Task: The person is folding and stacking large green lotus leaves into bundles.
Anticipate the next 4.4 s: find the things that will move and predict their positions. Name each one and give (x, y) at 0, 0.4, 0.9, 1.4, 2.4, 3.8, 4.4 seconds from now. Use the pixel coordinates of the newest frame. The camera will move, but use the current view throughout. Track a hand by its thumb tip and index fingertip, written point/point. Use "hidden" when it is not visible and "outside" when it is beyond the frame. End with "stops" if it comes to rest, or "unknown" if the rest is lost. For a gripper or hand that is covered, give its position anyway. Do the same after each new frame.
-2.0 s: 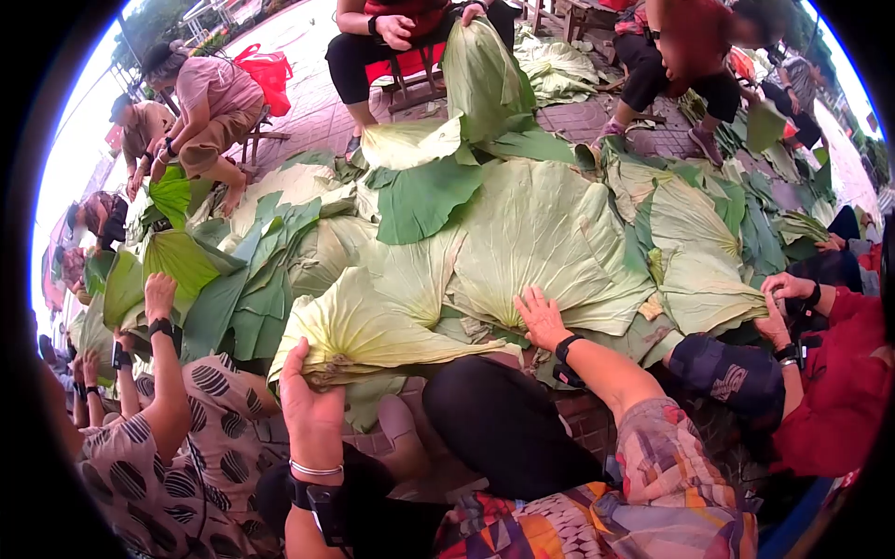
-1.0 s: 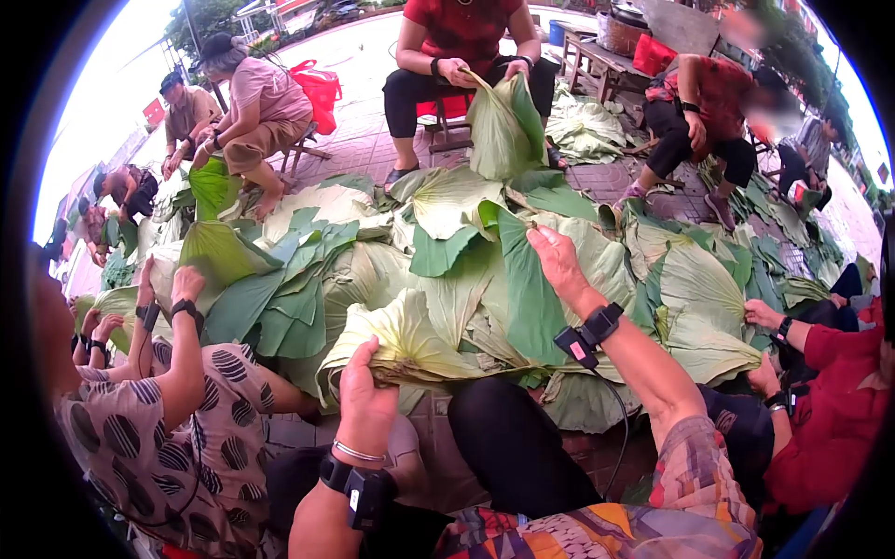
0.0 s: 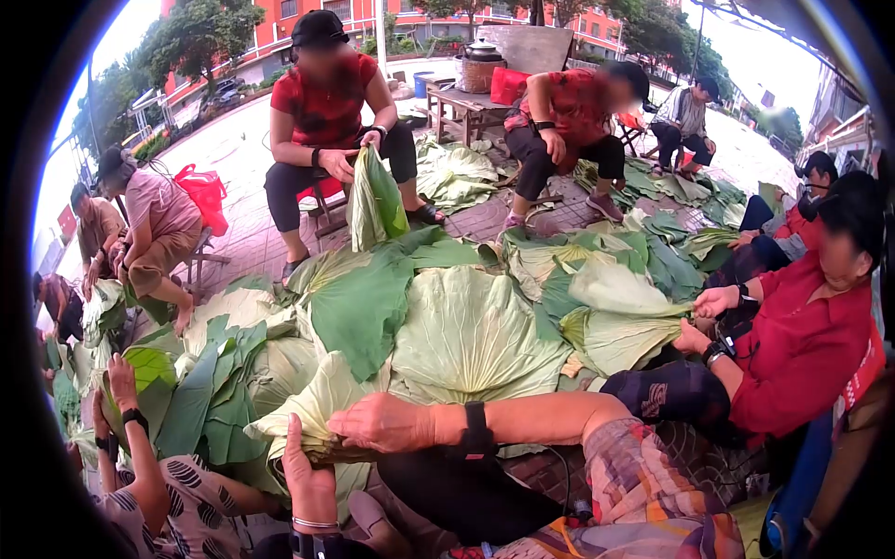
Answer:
large pale green lotus leaf: (473, 335) (473, 335) (473, 335) (468, 329) (233, 337) (316, 397) (304, 403)
large pale green lotus leaf: hidden hidden hidden hidden (442, 329) (442, 329) (437, 311)
left hand: (290, 413)/(302, 403) (300, 421)/(301, 418) (281, 428)/(285, 422) (287, 430)/(289, 424) (305, 412)/(306, 406) (278, 425)/(282, 419) (284, 422)/(285, 414)
right hand: (353, 444)/(335, 424) (362, 435)/(340, 409) (479, 413)/(469, 383) (473, 390)/(467, 369) (328, 385)/(304, 361) (472, 406)/(455, 383) (452, 312)/(456, 326)

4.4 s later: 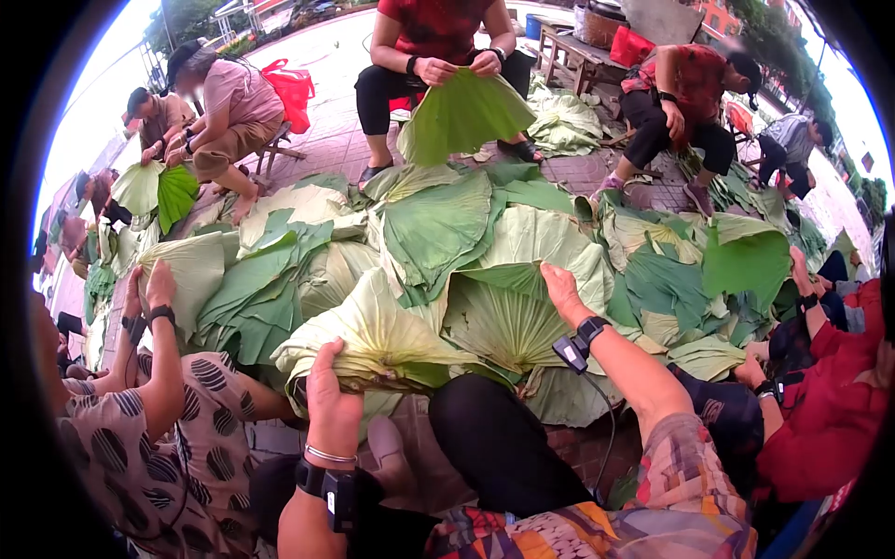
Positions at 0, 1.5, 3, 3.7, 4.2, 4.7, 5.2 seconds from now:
bundle of folded lotus leaves: (371, 342) (366, 346) (371, 345) (330, 354) (352, 358) (367, 347) (373, 350)
large pale green lotus leaf: (538, 254) (357, 337) (371, 334) hidden hidden hidden hidden
large pale green lotus leaf: (503, 324) (503, 324) (529, 254) (188, 362) (286, 384) (377, 326) (386, 319)
left hand: (337, 337)/(339, 328) (334, 334)/(338, 318) (340, 336)/(345, 324) (336, 333)/(353, 325) (353, 346)/(357, 340) (322, 341)/(328, 331) (336, 344)/(341, 332)
right hand: (544, 258)/(542, 274) (473, 294)/(475, 268) (565, 228)/(562, 235) (382, 379)/(382, 349) (414, 347)/(405, 306) (529, 366)/(535, 330) (528, 360)/(522, 337)

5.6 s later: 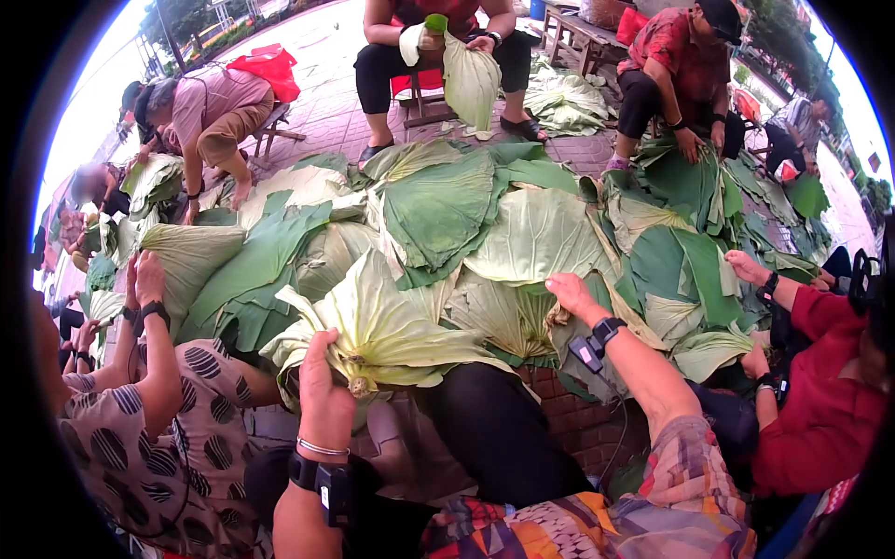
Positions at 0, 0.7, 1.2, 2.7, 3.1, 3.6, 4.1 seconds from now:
bundle of folded lotus leaves: (378, 335) (373, 338) (337, 342) (408, 332) (388, 335) (318, 357) (352, 334)
large pale green lotus leaf: (538, 240) (536, 232) (243, 338) (412, 309) (378, 321) hidden hidden
brown-edged pale lotus leaf: hidden (464, 321) (464, 321) (557, 274) (546, 237) (265, 247) (315, 329)
left hand: (334, 326)/(340, 318) (347, 321)/(354, 317) (346, 324)/(353, 321) (349, 321)/(358, 310) (353, 324)/(361, 315) (326, 325)/(332, 311) (356, 321)/(357, 313)
right hand: (549, 279)/(553, 282) (594, 143)/(584, 152) (382, 348)/(377, 328) (620, 308)/(621, 307) (559, 195)/(555, 192) (498, 265)/(475, 271) (397, 295)/(395, 285)

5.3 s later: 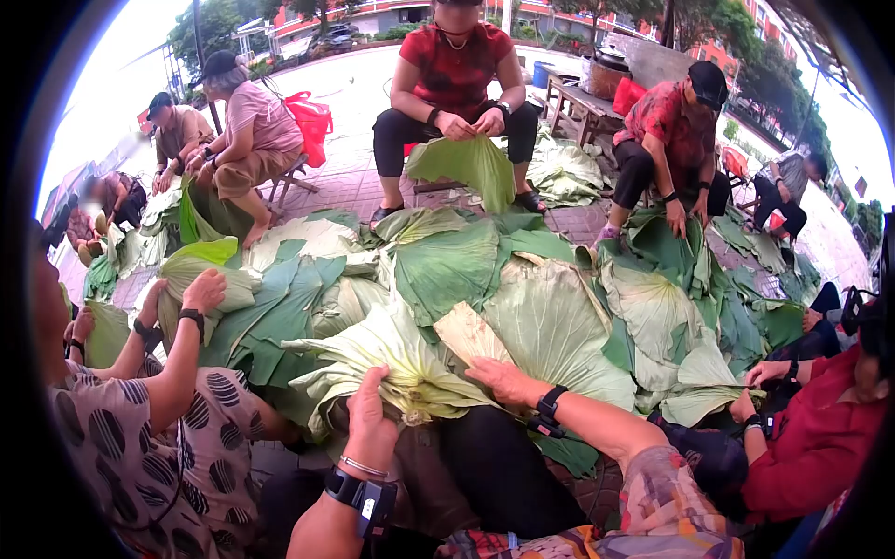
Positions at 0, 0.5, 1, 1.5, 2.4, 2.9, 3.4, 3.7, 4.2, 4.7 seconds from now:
dried tan lotus leaf: (471, 335) (531, 297) (390, 341) (385, 344) (393, 350) stops
large pale green lotus leaf: (552, 321) (552, 321) (552, 321) (552, 321) (552, 321) (552, 321) (552, 321) (552, 321) (552, 314) (483, 288)
left hand: (384, 363)/(385, 357) (386, 364)/(388, 360) (387, 364)/(386, 356) (390, 366)/(390, 360) (373, 358)/(391, 357) (365, 363)/(364, 355) (357, 367)/(359, 361) (365, 369)/(367, 361) (371, 368)/(372, 360) (377, 364)/(375, 358)
right hand: (489, 382)/(467, 369) (551, 260)/(548, 255) (421, 371)/(412, 360) (417, 373)/(407, 361) (399, 378)/(390, 365) (523, 343)/(529, 325) (535, 401)/(549, 380) (540, 395)/(549, 377) (573, 328)/(569, 329) (478, 279)/(474, 276)

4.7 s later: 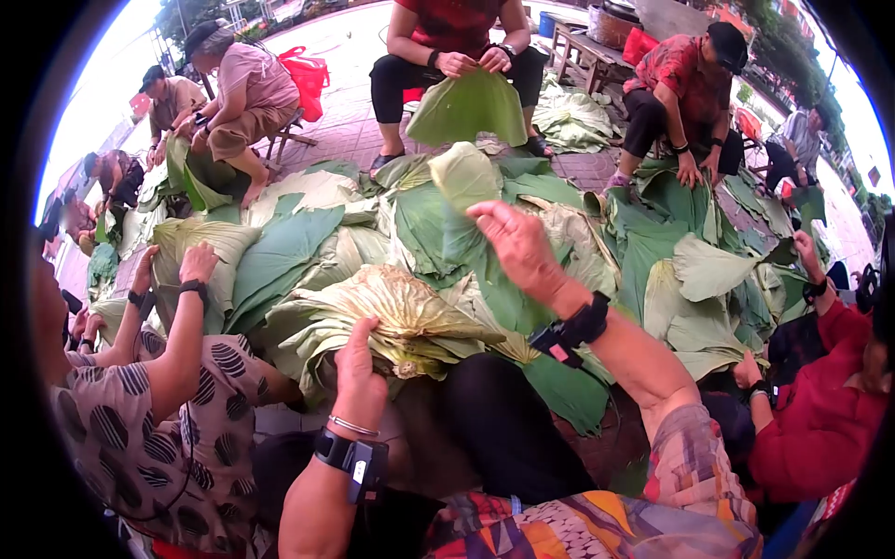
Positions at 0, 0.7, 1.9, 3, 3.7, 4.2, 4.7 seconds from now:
bundle of folded lotus leaves: (389, 324) (369, 339) (404, 336) (366, 339) (395, 333) (411, 331) (404, 329)
large pale green lotus leaf: (482, 217) (358, 316) (411, 312) hidden hidden hidden hidden
large pale green lotus leaf: (536, 297) (536, 297) (541, 286) (357, 310) (416, 300) (438, 290) (427, 291)
left hand: (373, 314)/(372, 307) (375, 321)/(383, 323) (370, 329)/(377, 324) (362, 322)/(376, 315) (357, 327)/(361, 322) (370, 322)/(375, 321) (371, 326)/(375, 323)
right hand: (480, 217)/(476, 214) (410, 342)/(395, 326) (553, 302)/(555, 306) (403, 337)/(392, 319) (549, 314)/(555, 307) (555, 318)/(569, 315) (573, 311)/(574, 314)

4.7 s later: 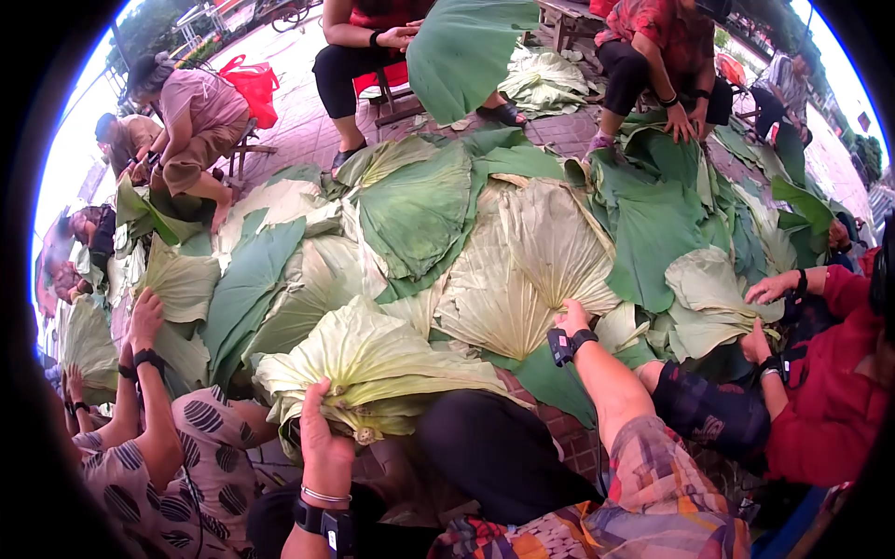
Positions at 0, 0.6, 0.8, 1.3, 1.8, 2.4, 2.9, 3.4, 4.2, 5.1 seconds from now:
bundle of folded lotus leaves: (364, 370) (359, 372) (355, 373) (353, 375) (351, 372) (329, 385) (313, 398) (315, 396) (347, 368) (368, 366)
large pale green lotus leaf: (364, 349) (354, 354) (348, 356) (344, 363) (335, 364) (307, 372) hidden hidden hidden hidden
wrinkled beige lotus leaf: (557, 245) (555, 226) (549, 210) (529, 179) (432, 223) (490, 263) (288, 301) (298, 364) (343, 344) (371, 342)
large wrinkled beige lotus leaf: (492, 291) (492, 291) (492, 291) (492, 291) (492, 291) (492, 291) (492, 291) (492, 291) (492, 291) (536, 282)
left hand: (325, 376)/(333, 367) (328, 375)/(334, 367) (329, 373)/(333, 369) (333, 371)/(338, 366) (343, 365)/(348, 361) (344, 367)/(350, 362) (336, 372)/(343, 366) (305, 366)/(335, 352) (304, 375)/(313, 366) (313, 374)/(326, 363)
right hand: (566, 297)/(567, 300) (587, 272)/(592, 264) (605, 243)/(611, 240) (579, 189)/(580, 188) (404, 129)/(407, 124) (444, 178)/(444, 156) (342, 351)/(327, 338) (365, 380)/(348, 365) (535, 334)/(537, 338) (564, 290)/(561, 288)

